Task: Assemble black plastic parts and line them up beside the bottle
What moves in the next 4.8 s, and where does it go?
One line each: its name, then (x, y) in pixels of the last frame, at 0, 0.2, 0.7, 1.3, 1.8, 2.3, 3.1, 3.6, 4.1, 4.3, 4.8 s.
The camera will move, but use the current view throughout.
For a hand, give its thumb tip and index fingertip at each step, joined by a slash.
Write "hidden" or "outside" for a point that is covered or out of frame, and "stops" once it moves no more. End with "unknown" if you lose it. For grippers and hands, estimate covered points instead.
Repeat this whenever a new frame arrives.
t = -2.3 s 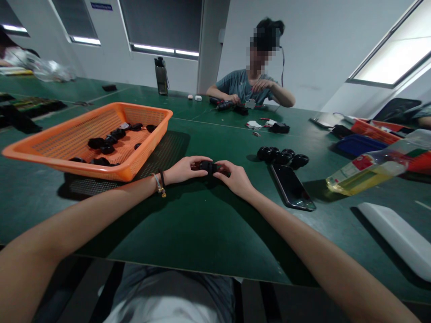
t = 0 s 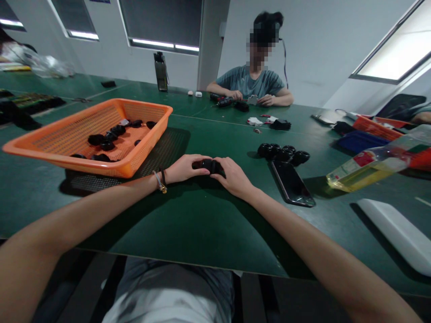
left hand: (210, 173)/(214, 161) (210, 174)/(213, 161) (211, 176)/(213, 161) (211, 179)/(213, 163) (210, 173)/(211, 163) (210, 173)/(210, 169) (211, 175)/(210, 164) (213, 173)/(210, 169) (214, 167)/(209, 172) (213, 167)/(210, 172) (213, 171)/(211, 167)

